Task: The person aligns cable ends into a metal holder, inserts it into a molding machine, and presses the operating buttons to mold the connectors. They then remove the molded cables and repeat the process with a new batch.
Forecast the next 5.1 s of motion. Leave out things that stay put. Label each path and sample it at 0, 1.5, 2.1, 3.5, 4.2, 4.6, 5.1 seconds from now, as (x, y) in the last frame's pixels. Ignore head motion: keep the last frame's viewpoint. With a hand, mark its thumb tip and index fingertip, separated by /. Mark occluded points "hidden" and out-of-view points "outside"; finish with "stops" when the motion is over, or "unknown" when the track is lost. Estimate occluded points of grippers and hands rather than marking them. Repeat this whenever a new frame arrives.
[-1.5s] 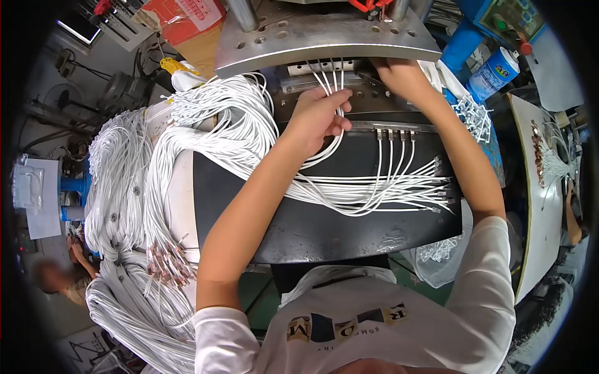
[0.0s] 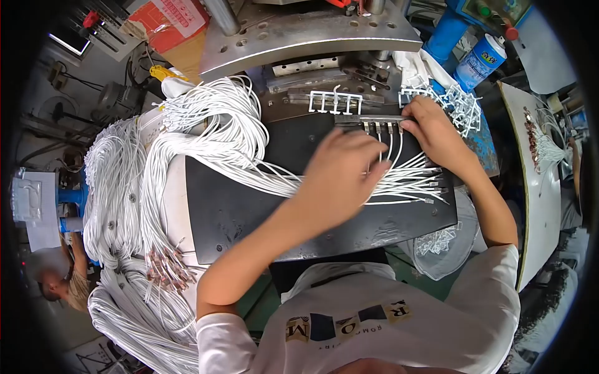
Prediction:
bunch of four white cables: (386, 154) (322, 96) (323, 102) stops
bunch of four white cables: hidden hidden hidden hidden (382, 166) (426, 202) (364, 153)
white plastic runner frame: (335, 102) (335, 102) (335, 102) (363, 119) (418, 99) stops
left hand: (383, 169)/(381, 153) (310, 69)/(299, 48) (270, 254)/(297, 223) (326, 186)/(324, 170) (354, 174)/(347, 173) (426, 212)/(434, 216) (375, 143)/(383, 143)
right hand: (405, 124)/(412, 117) (319, 73)/(314, 51) (413, 228)/(398, 198) (380, 122)/(379, 110) (438, 90)/(448, 77) (402, 113)/(392, 113) (390, 118)/(372, 114)

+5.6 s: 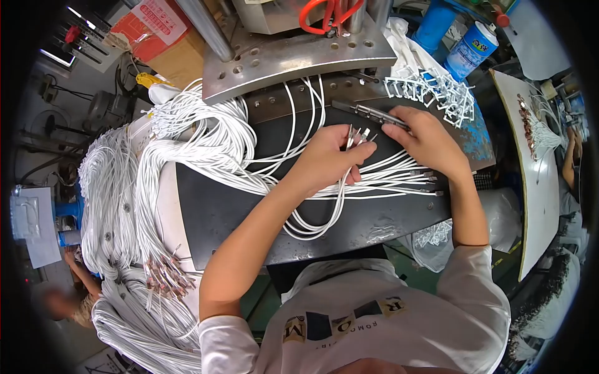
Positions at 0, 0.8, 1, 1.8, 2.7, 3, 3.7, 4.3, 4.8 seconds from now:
metal holder bar: (371, 114) (347, 101) (355, 100) (357, 104) (362, 107) (375, 121) (372, 129) stops
bunch of four white cables: (309, 105) (309, 105) (309, 105) (309, 105) (309, 105) (309, 105) (288, 86) (276, 83) (188, 128)
bunch of four white cables: (349, 157) (357, 146) (357, 142) (359, 143) (363, 147) (375, 157) stops
left hand: (375, 146)/(364, 153) (368, 127)/(366, 132) (363, 123)/(363, 130) (355, 121)/(356, 123) (353, 119)/(357, 124) (341, 114)/(338, 111) (304, 86)/(303, 94) (300, 89)/(301, 99) (189, 123)/(196, 107)
right hand: (388, 128)/(392, 117) (377, 106)/(365, 101) (370, 119)/(366, 103) (375, 117)/(369, 104) (379, 124)/(378, 108) (391, 133)/(388, 118) (334, 41)/(333, 30) (332, 41)/(327, 30) (340, 40)/(338, 32)

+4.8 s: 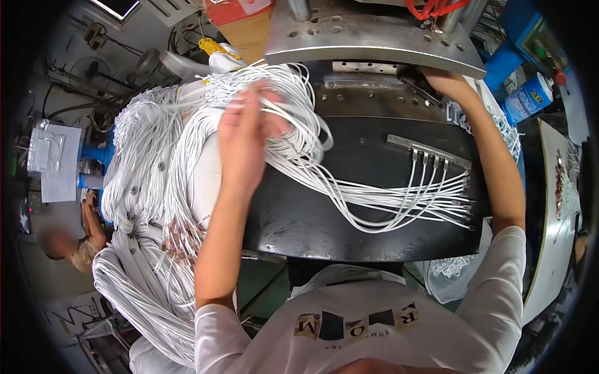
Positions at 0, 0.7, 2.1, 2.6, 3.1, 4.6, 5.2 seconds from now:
bunch of four white cables: (426, 181) (428, 182) (382, 110) (393, 113) stops
heap of white plastic runner scraps: (504, 136) (504, 136) (504, 136) (504, 136) (504, 136) (504, 142) (528, 174)
left hand: (261, 99)/(269, 85) (414, 189)/(414, 173) (374, 78)/(364, 52) (381, 122)/(377, 86) (283, 248)/(323, 224) (368, 198)/(365, 180) (369, 197)/(368, 181)
right hand: (415, 57)/(413, 48) (456, 162)/(461, 158) (382, 89)/(383, 67) (401, 115)/(398, 85) (447, 252)/(432, 218) (498, 153)/(508, 145) (518, 174)/(529, 158)

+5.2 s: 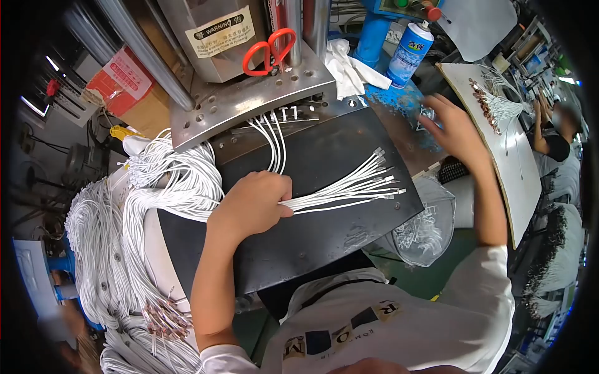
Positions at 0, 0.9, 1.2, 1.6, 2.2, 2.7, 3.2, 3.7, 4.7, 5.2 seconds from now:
metal holder bar: (283, 122) (283, 122) (283, 122) (298, 134) (293, 143) (293, 143) (317, 140) (296, 131) (301, 138) (306, 136)
bunch of four white cables: hidden (321, 182) (341, 194) (370, 222) (311, 177) (308, 178) (304, 181) (308, 173) (312, 170) (312, 168)
white plastic runner frame: (283, 114) (283, 114) (280, 115) (298, 124) (418, 115) hidden hidden hidden hidden hidden
left hand: (288, 213)/(280, 200) (290, 196)/(284, 194) (342, 211)/(333, 203) (378, 229)/(388, 225) (320, 170)/(329, 167) (322, 166)/(323, 171) (322, 169)/(321, 173) (327, 156)/(326, 164) (318, 149)/(323, 157) (315, 151)/(313, 158)
right hand: (423, 123)/(428, 102) (346, 131)/(346, 129) (297, 123)/(306, 115) (322, 125)/(325, 121) (435, 127)/(437, 123) (324, 147)/(312, 136) (346, 149)/(356, 136) (330, 138)/(318, 133) (323, 151)/(316, 133) (326, 149)/(318, 133)

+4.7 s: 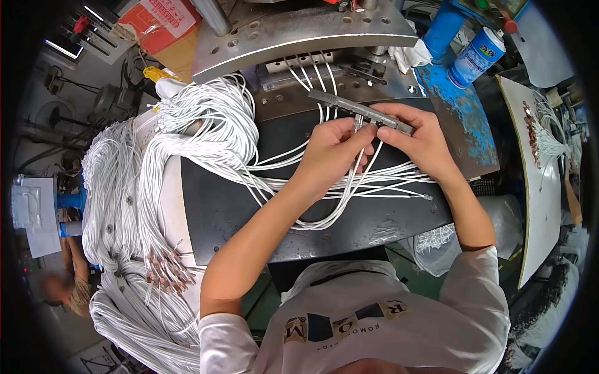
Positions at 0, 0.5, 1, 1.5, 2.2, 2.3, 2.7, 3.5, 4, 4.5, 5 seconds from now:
metal holder bar: (361, 111) (366, 110) (374, 104) (387, 116) (374, 128) (374, 128) (374, 128) (372, 127) (345, 73) hidden hidden
bunch of four white cables: (316, 81) (316, 81) (316, 81) (316, 81) (297, 82) (298, 82) (274, 109) hidden hidden hidden hidden
bunch of four white cables: (363, 150) (363, 147) (369, 143) (378, 151) (374, 157) (374, 157) (374, 157) (374, 157) (344, 118) (314, 91) (317, 98)
left hand: (374, 128)/(376, 138) (369, 129)/(364, 137) (358, 116)/(357, 120) (356, 122)/(354, 118) (314, 85)/(322, 98) (315, 87)/(325, 100) (284, 122)/(299, 132) (319, 153)/(315, 139) (365, 150)/(354, 149) (327, 74)/(315, 77) (308, 68)/(294, 48)
right hand: (379, 131)/(373, 111) (382, 130)/(376, 111) (393, 118)/(387, 107) (404, 131)/(401, 116) (347, 43)/(347, 34) (347, 43)/(347, 35) (361, 43)/(358, 34) (409, 137)/(414, 127) (373, 75)/(373, 64) (342, 37)/(338, 26) (314, 76)/(312, 58)

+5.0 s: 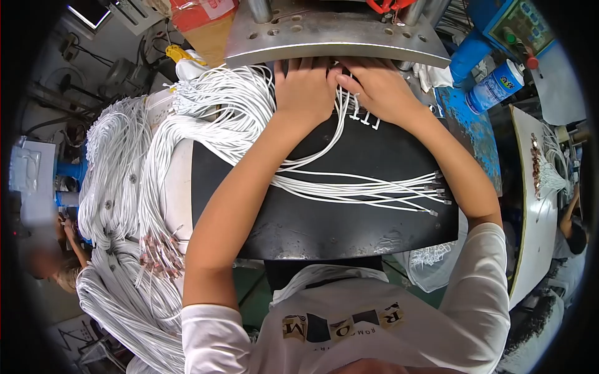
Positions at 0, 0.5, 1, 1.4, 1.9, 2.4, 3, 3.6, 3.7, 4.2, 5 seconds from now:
metal holder bar: (359, 107) (359, 107) (359, 107) (359, 107) (359, 107) (359, 107) (359, 107) (359, 107) (359, 107) (390, 124) (374, 109)
bunch of four white cables: hidden hidden hidden hidden hidden hidden (403, 168) (386, 157) (387, 153) (376, 162) (377, 153)
white plastic runner frame: (361, 114) (361, 114) (361, 114) (361, 114) (352, 110) (391, 132) (467, 117) (463, 113) stops
left hand: (338, 72)/(327, 50) (321, 229)/(324, 189) (254, 255)/(269, 215) (256, 253)/(267, 215) (351, 193)/(355, 173) (362, 173)/(358, 168) (379, 168)/(371, 160) (391, 163)/(402, 165) (393, 161)/(401, 163) (398, 153)/(393, 154) (398, 142)/(391, 153)
right hand: (343, 82)/(343, 64) (402, 213)/(401, 181) (423, 241)/(407, 209) (423, 245)/(407, 210) (371, 112)/(376, 104) (398, 120)/(402, 122) (451, 108)/(458, 99) (441, 108)/(414, 103) (439, 110)/(410, 96) (408, 137)/(420, 131) (403, 122)/(385, 118)

